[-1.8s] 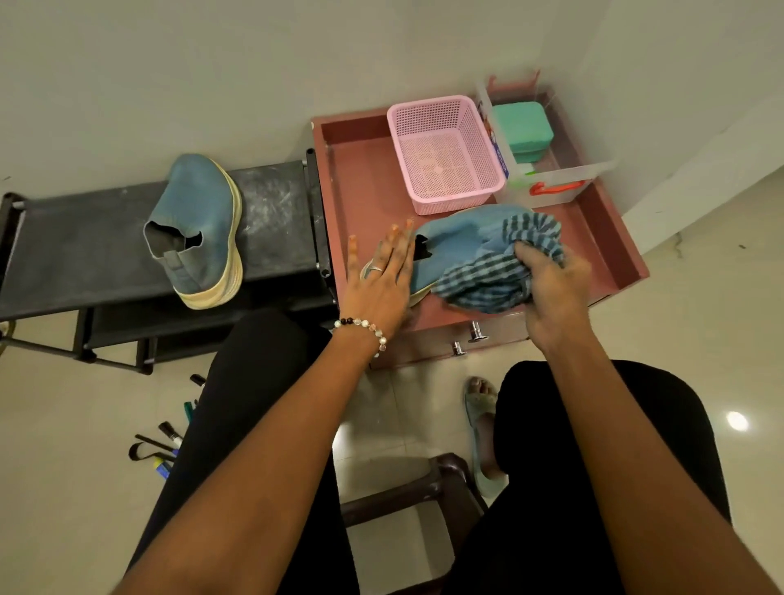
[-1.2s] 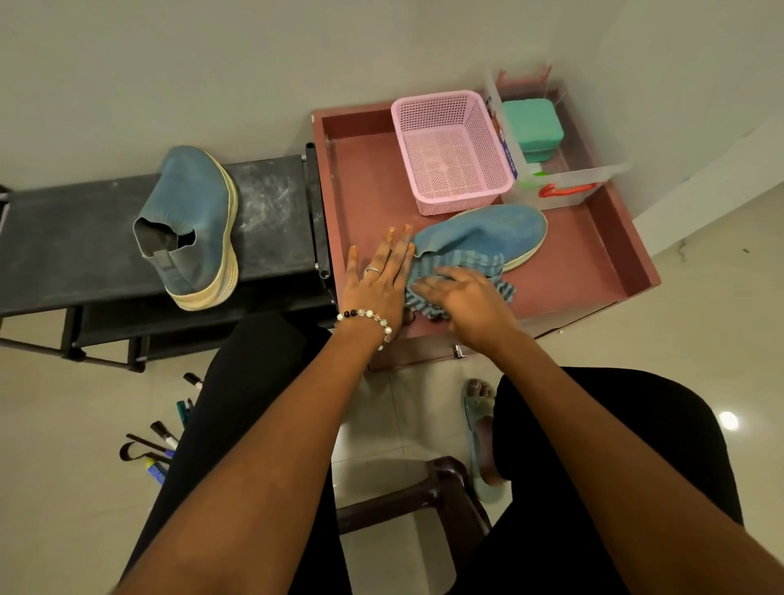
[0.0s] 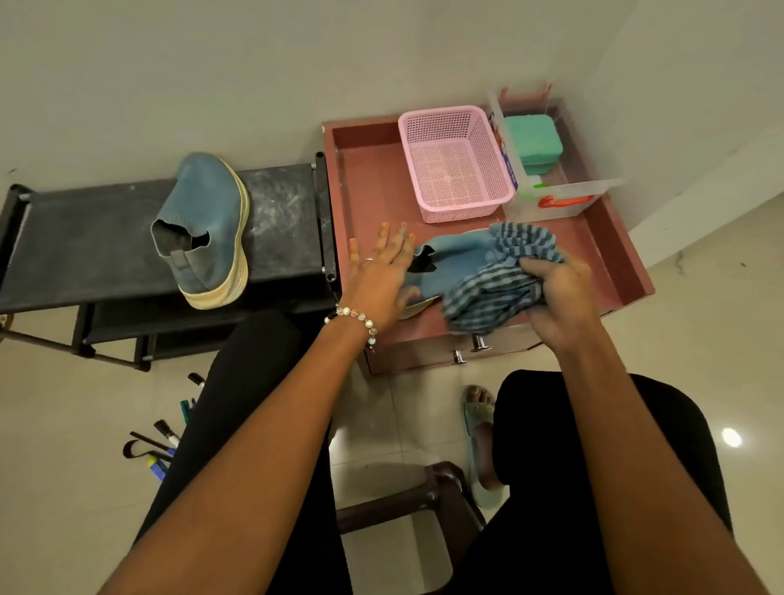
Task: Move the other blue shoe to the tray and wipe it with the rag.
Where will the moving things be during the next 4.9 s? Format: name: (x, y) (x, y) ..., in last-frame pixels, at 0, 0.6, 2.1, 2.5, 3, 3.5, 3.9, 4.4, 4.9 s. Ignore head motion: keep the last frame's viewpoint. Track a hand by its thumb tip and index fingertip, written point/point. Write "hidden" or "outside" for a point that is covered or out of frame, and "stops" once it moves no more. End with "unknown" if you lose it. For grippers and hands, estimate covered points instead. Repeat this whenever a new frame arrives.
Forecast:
blue slip-on shoe: (458, 259) (481, 251) (464, 264) (464, 265) (465, 268) (471, 270) (465, 274) (458, 264) (456, 270)
blue checked rag: (500, 282) (463, 317) (419, 281) (425, 283) (425, 285) (433, 291) (533, 305) (486, 289) (501, 283)
left hand: (415, 285)/(410, 227) (436, 284)/(434, 275) (389, 309)/(400, 260) (389, 308)/(401, 259) (392, 313)/(401, 256) (386, 315)/(398, 255) (410, 300)/(420, 260) (415, 321)/(421, 287) (411, 326)/(418, 286)
right hand: (516, 267)/(509, 248) (481, 307)/(482, 294) (408, 320)/(408, 286) (404, 313)/(414, 282) (407, 321)/(412, 285) (428, 324)/(425, 289) (540, 295)/(541, 287) (465, 328)/(476, 276) (497, 324)/(497, 276)

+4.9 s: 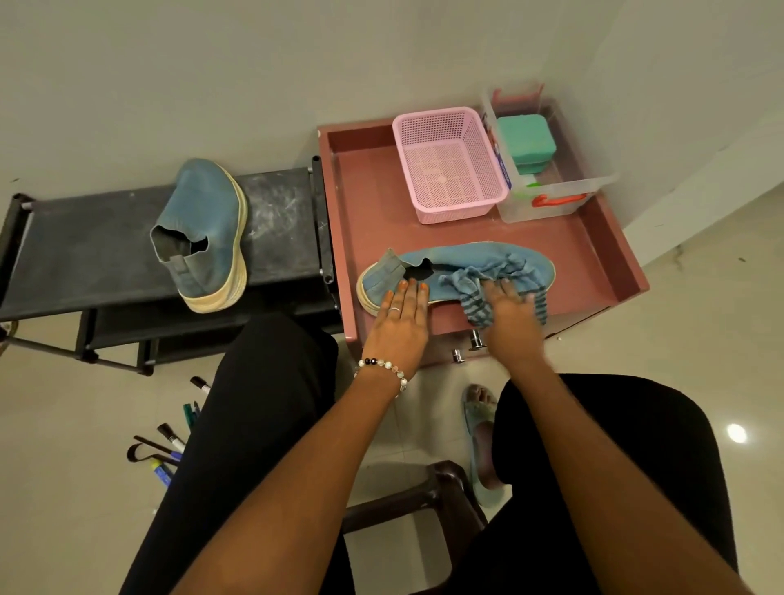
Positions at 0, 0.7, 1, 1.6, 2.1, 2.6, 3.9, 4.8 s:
blue slip-on shoe: (451, 270) (454, 270) (456, 274) (455, 275) (455, 272) (467, 269) (456, 275) (458, 272)
blue checked rag: (496, 282) (489, 293) (494, 305) (498, 306) (470, 310) (450, 285) (477, 307) (497, 291)
left hand: (408, 327)/(414, 287) (413, 353)/(417, 283) (414, 358)/(418, 285) (422, 365)/(419, 284) (425, 373)/(419, 284) (418, 352)/(417, 281) (420, 361)/(420, 282) (423, 359)/(420, 281)
right hand: (493, 323)/(492, 275) (456, 318)/(473, 286) (524, 330)/(498, 296) (531, 327)/(500, 299) (500, 319)/(476, 301) (434, 309)/(428, 289) (500, 328)/(481, 298) (467, 318)/(474, 295)

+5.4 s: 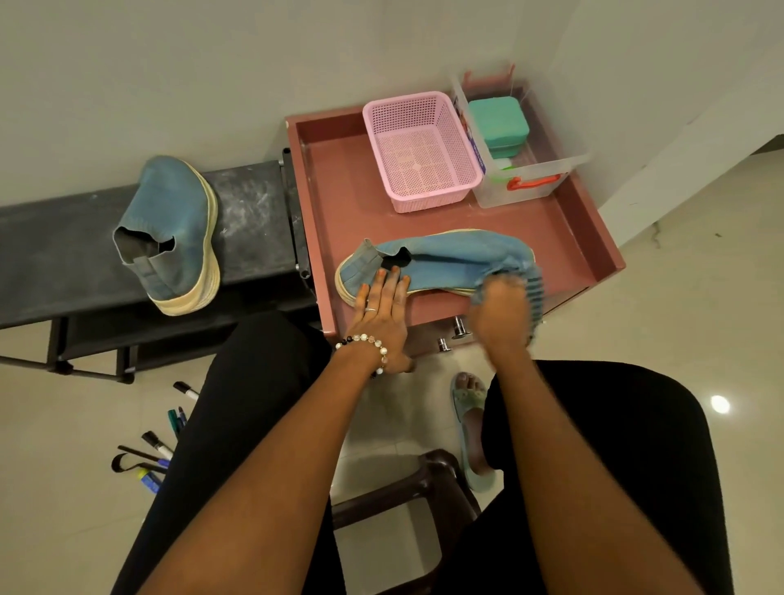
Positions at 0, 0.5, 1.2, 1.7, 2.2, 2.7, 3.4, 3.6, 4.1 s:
blue slip-on shoe: (439, 261) (440, 262) (437, 262) (447, 253) (436, 261) (437, 261) (439, 264) (455, 269) (426, 238)
blue checked rag: (514, 288) (510, 288) (486, 296) (441, 275) (501, 280) (490, 290) (492, 289) (515, 287) (470, 236)
left hand: (412, 358)/(398, 270) (415, 359)/(399, 270) (413, 359)/(399, 272) (400, 353)/(395, 271) (410, 357)/(397, 270) (407, 354)/(397, 271) (385, 304)/(384, 304) (407, 314)/(406, 315) (389, 258)/(383, 218)
right hand: (483, 301)/(488, 290) (527, 298)/(508, 288) (504, 307)/(478, 289) (427, 297)/(409, 278) (471, 303)/(478, 282) (510, 302)/(484, 277) (506, 307)/(485, 279) (528, 296)/(512, 278) (474, 283)/(448, 231)

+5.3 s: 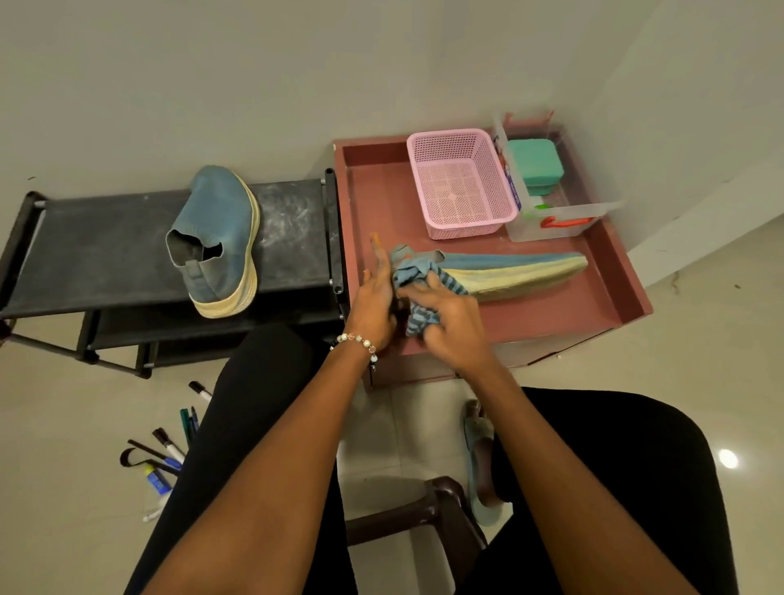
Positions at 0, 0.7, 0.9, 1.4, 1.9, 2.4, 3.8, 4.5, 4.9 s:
blue slip-on shoe: (488, 274) (490, 283) (489, 276) (489, 277) (501, 284) (497, 282) (487, 284) (489, 288) (481, 280)
blue checked rag: (424, 288) (416, 290) (465, 300) (446, 308) (439, 265) (429, 287) (557, 280) (560, 288) (506, 300)
left hand: (386, 308)/(373, 237) (384, 310)/(368, 237) (387, 308)/(364, 239) (389, 311)/(369, 238) (398, 316)/(379, 235) (386, 309)/(400, 254) (412, 320)/(435, 275) (414, 324)/(437, 281) (419, 317)/(447, 283)
right hand: (435, 326)/(402, 285) (440, 330)/(400, 302) (490, 314)/(453, 291) (475, 324)/(437, 305) (436, 298)/(445, 269) (462, 349)/(440, 294) (521, 307)/(558, 267) (538, 323)/(562, 280) (538, 337)/(505, 293)

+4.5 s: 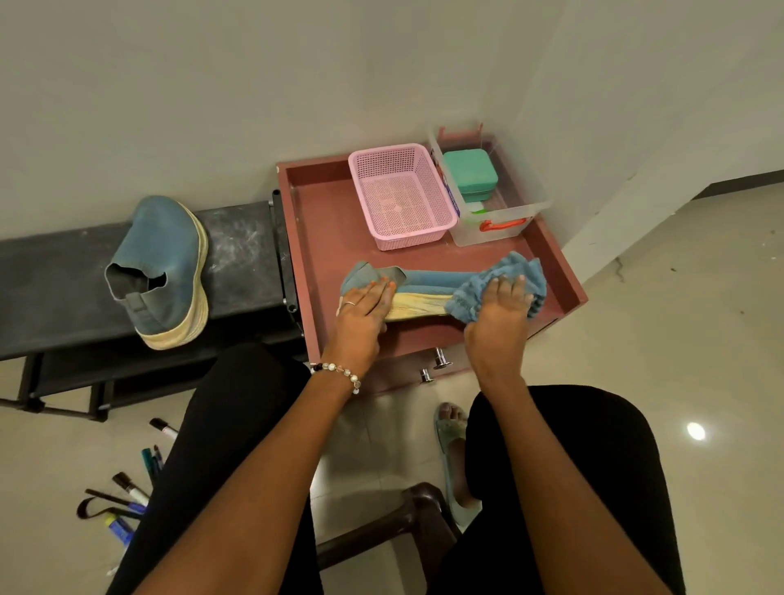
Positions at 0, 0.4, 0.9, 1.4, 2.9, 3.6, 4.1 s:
blue slip-on shoe: (435, 292) (426, 285) (405, 292) (417, 304) (407, 292) (407, 291) (405, 277)
blue checked rag: (499, 286) (449, 302) (446, 343) (501, 269) (451, 350) (451, 347) (424, 302)
left hand: (368, 334)/(385, 291) (371, 326)/(394, 291) (342, 294)/(355, 266) (383, 321)/(397, 289) (380, 323)/(394, 291) stops
right hand: (482, 321)/(500, 278) (481, 333)/(449, 295) (469, 340)/(450, 332) (503, 302)/(502, 264) (473, 362)/(435, 341) (476, 357)/(437, 339) (427, 315)/(402, 285)

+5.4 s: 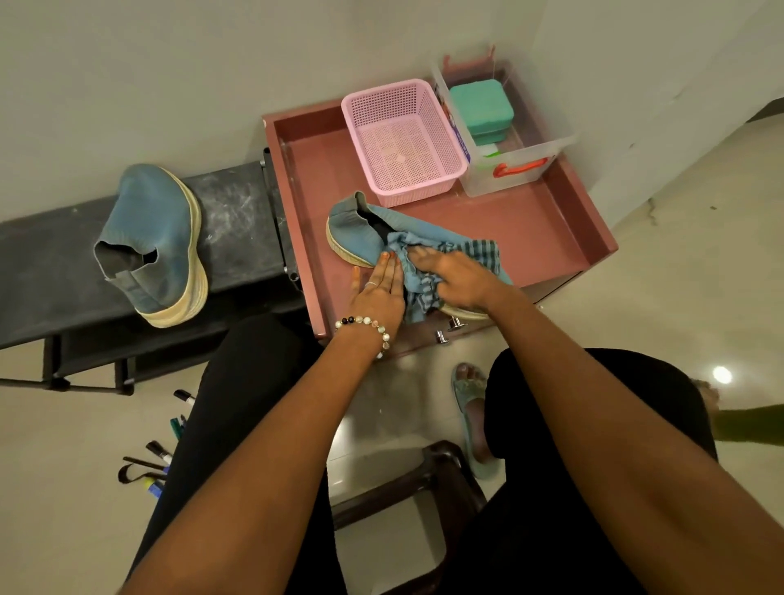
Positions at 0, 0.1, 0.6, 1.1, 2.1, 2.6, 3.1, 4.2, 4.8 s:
blue slip-on shoe: (414, 234) (413, 237) (410, 238) (418, 255) (355, 253) (359, 271) (359, 272) (355, 273) (374, 275)
blue checked rag: (439, 270) (437, 273) (438, 280) (466, 308) (405, 278) (397, 256) (390, 259) (388, 262) (404, 344)
left hand: (384, 291)/(392, 253) (384, 293)/(392, 255) (381, 293)/(394, 254) (391, 285)/(397, 252) (367, 313)/(351, 274) (376, 331)/(354, 282) (379, 342)/(355, 272) (375, 341)/(352, 274) (367, 344)/(356, 272)
right hand: (443, 280)/(410, 252) (448, 288)/(413, 254) (445, 292)/(419, 266) (499, 300)/(460, 295) (395, 313)/(385, 287) (386, 291)/(370, 257) (382, 299)/(372, 256) (378, 298)/(357, 253) (399, 375)/(384, 336)

